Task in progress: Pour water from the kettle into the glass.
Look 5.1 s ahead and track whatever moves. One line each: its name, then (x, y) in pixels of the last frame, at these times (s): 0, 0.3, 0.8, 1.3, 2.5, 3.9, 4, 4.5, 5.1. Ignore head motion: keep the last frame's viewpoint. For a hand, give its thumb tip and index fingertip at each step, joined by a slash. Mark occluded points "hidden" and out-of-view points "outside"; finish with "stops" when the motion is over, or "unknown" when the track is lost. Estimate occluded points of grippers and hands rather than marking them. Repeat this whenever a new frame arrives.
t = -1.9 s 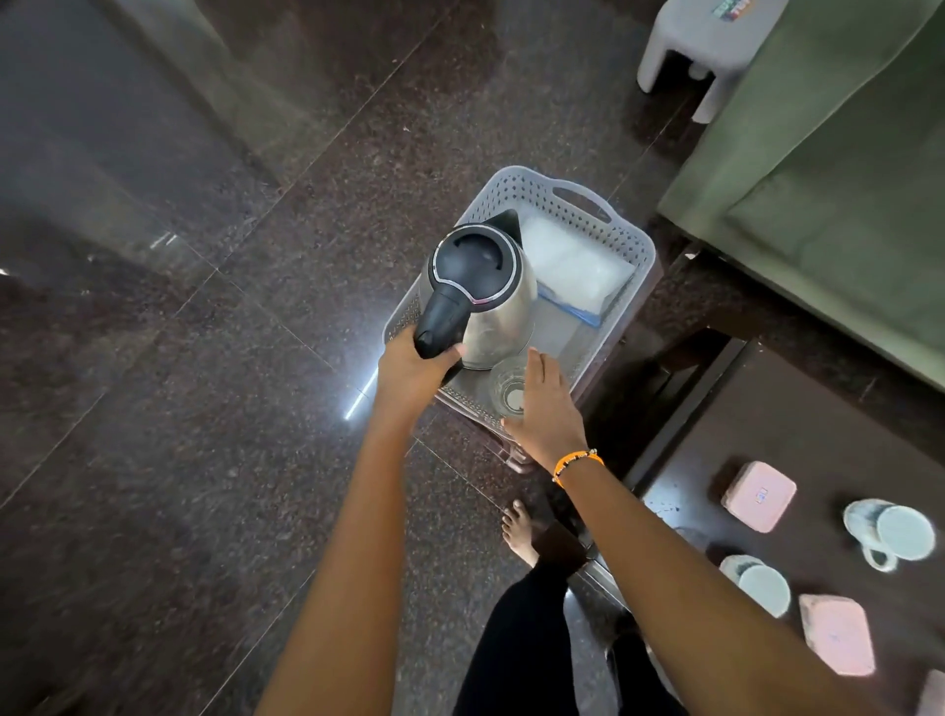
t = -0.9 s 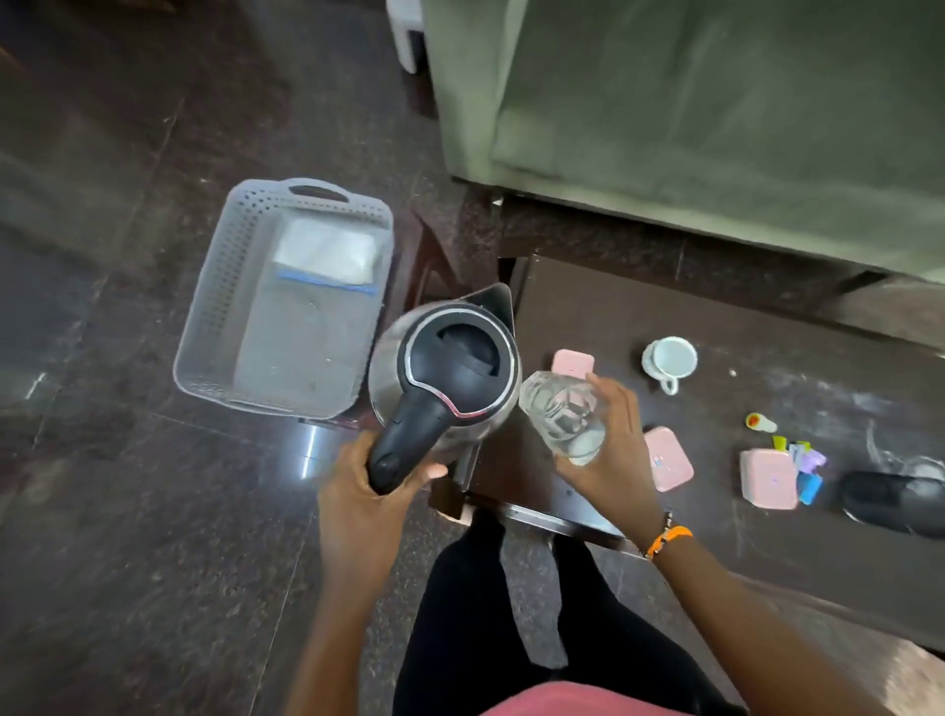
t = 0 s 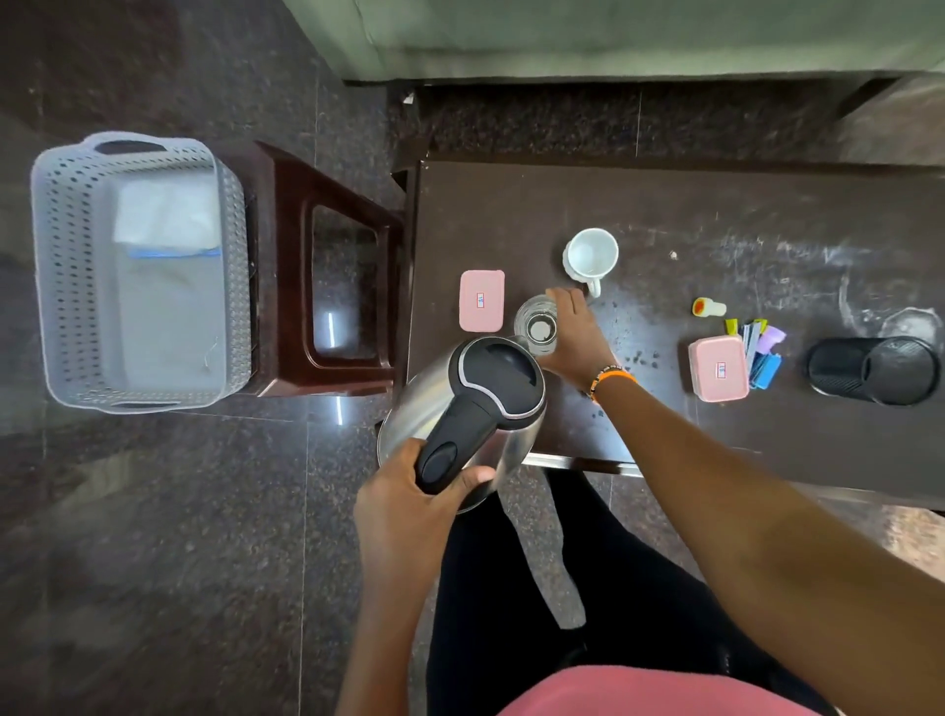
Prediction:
steel kettle with black handle: (472, 413) (477, 424) (501, 429) (505, 415) (515, 417) stops
left hand: (494, 463)/(445, 469) (501, 464)/(452, 475) (515, 450)/(468, 470) (523, 424)/(475, 444) (530, 414)/(482, 435) (529, 414)/(479, 442) stops
right hand: (523, 348)/(549, 293) (558, 354)/(559, 291) (585, 365)/(579, 309) stops

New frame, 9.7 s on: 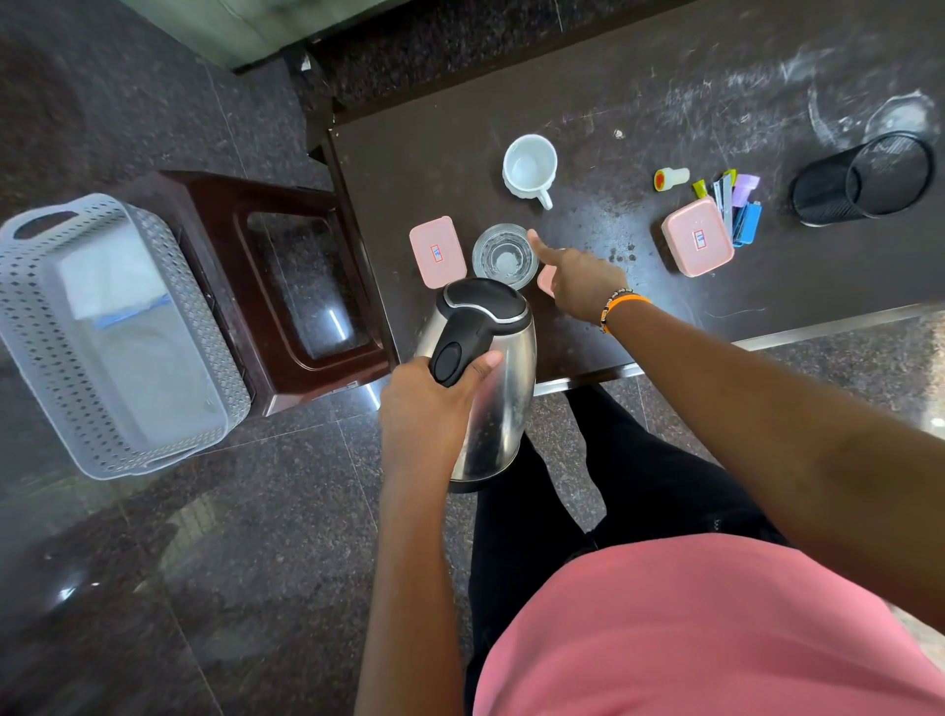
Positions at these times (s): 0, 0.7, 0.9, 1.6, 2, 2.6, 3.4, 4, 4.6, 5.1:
left hand: (498, 345)/(469, 385) (499, 344)/(470, 387) (498, 344)/(468, 388) (502, 337)/(462, 385) (497, 334)/(460, 381) (496, 329)/(464, 376) (499, 333)/(462, 386) (502, 329)/(465, 381) (503, 333)/(466, 385) (491, 384)/(454, 413)

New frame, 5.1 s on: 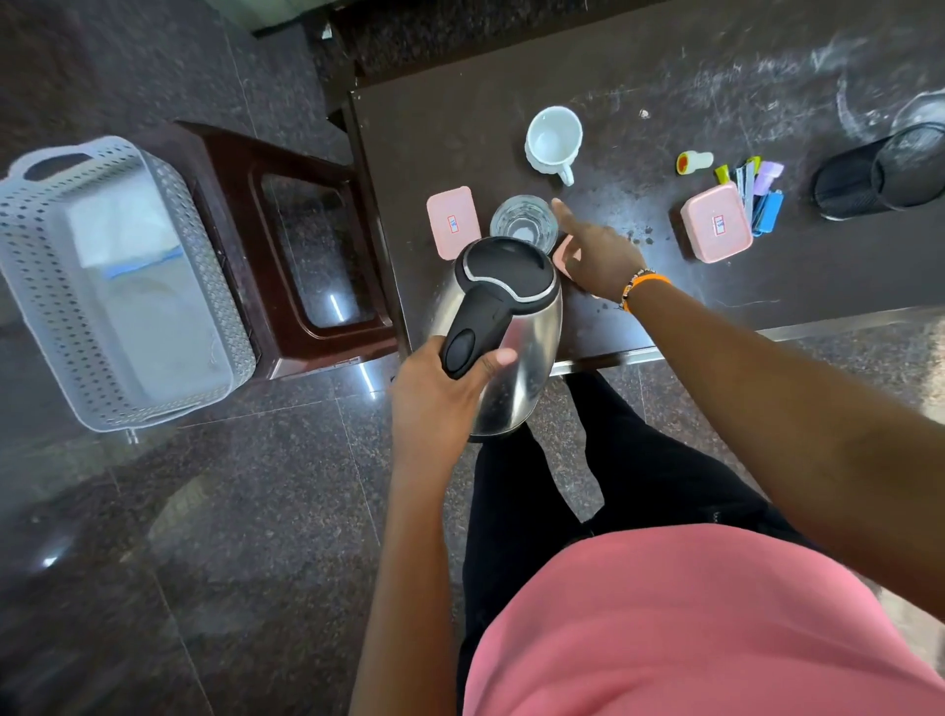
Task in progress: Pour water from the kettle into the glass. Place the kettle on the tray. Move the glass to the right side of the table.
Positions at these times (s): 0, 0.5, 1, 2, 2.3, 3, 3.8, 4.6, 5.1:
steel kettle with black handle: (496, 328) (432, 342) (154, 380) (112, 313) (120, 330) stops
clear drinking glass: (524, 223) (524, 223) (524, 223) (524, 223) (524, 223) (524, 223) (607, 175) (643, 107) (649, 111)
left hand: (512, 342)/(472, 369) (397, 460)/(373, 454) (67, 536)/(40, 540) (65, 398)/(27, 414) (123, 419)/(115, 435) (452, 322)/(463, 314) (555, 231)/(571, 219) (581, 186)/(591, 179) (491, 215)/(503, 199)
right hand: (576, 253)/(555, 199) (484, 262)/(462, 251) (244, 311)/(231, 305) (224, 294)/(227, 284) (219, 298)/(238, 275) (539, 272)/(515, 200) (611, 213)/(614, 125) (643, 141)/(663, 53) (533, 186)/(532, 149)

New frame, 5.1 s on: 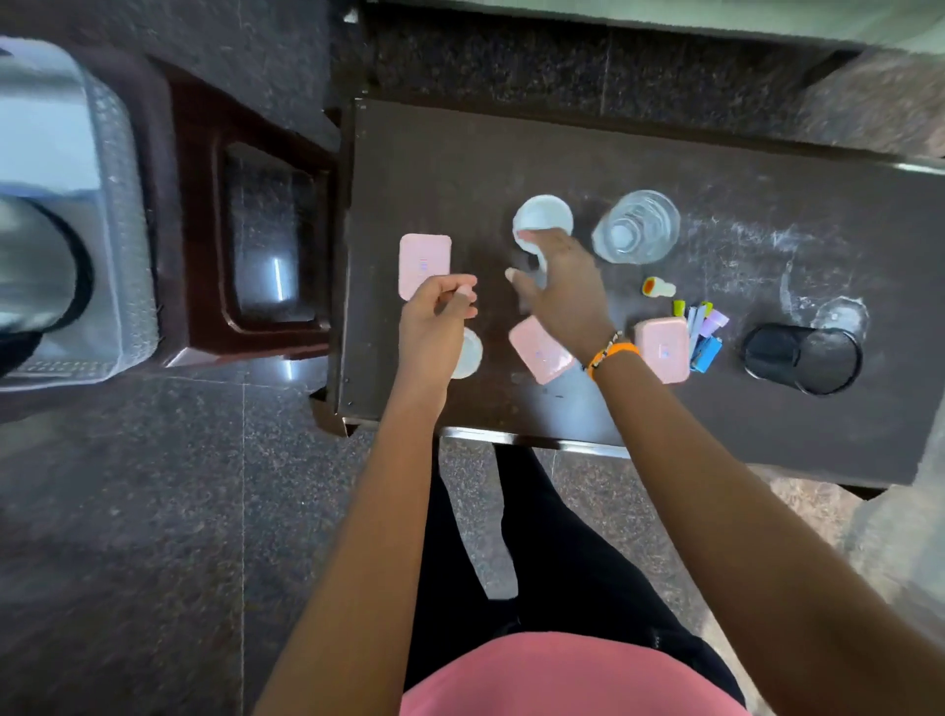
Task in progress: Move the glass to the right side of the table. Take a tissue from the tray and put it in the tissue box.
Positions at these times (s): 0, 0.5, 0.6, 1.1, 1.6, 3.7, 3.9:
clear zip bag of tissues with blue seal: (44, 148) (44, 148) (44, 148) (44, 148) (36, 193) (608, 451) (586, 429)
left hand: (463, 289)/(479, 280) (116, 314)/(109, 298) (79, 312)/(70, 299) (62, 307)/(63, 297) (12, 272)/(43, 282) (701, 518)/(708, 495) (583, 416)/(560, 382)
right hand: (512, 272)/(521, 235) (137, 270)/(120, 250) (91, 257)/(75, 230) (89, 228)/(120, 200) (71, 281)/(39, 262) unknown

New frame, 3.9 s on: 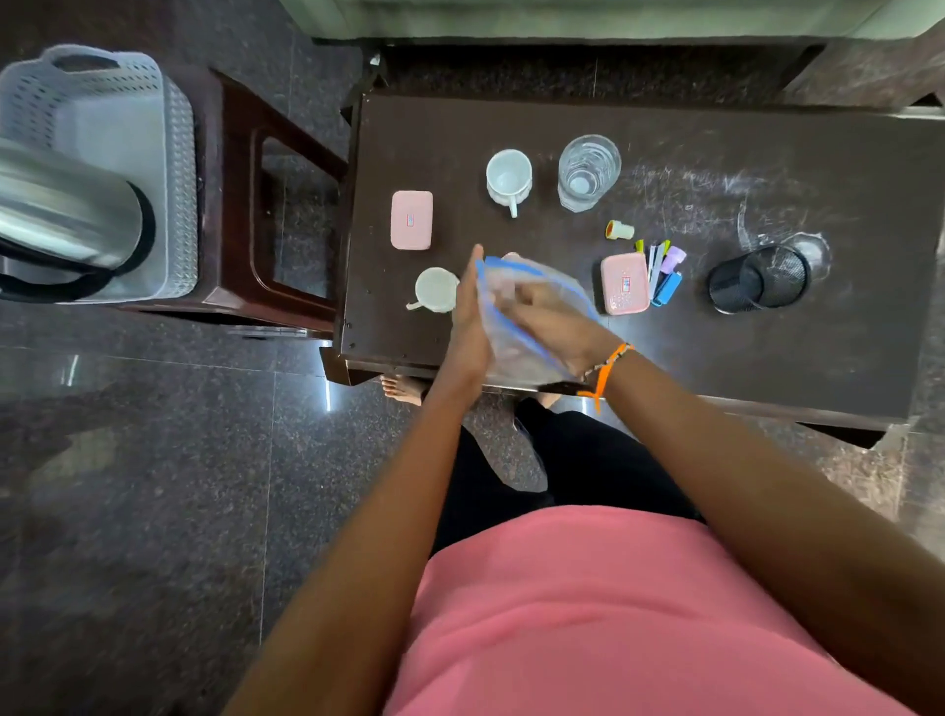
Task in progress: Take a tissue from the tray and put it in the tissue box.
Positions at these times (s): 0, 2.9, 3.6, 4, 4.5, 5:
clear zip bag of tissues with blue seal: (534, 322) (566, 304) (569, 276) (582, 323) (634, 329) (620, 313)
folded white tissue: hidden hidden (631, 317) (627, 294) (799, 282) (782, 260)
left hand: (500, 263)/(493, 255) (500, 293)/(502, 292) (569, 270)/(575, 274) (597, 267)/(582, 288) (629, 305)/(638, 299) (616, 309)/(628, 284)
right hand: (488, 310)/(470, 310) (636, 283)/(625, 269) (625, 300)/(641, 292) (619, 298)/(643, 275) (817, 303)/(817, 281) (783, 295)/(777, 263)

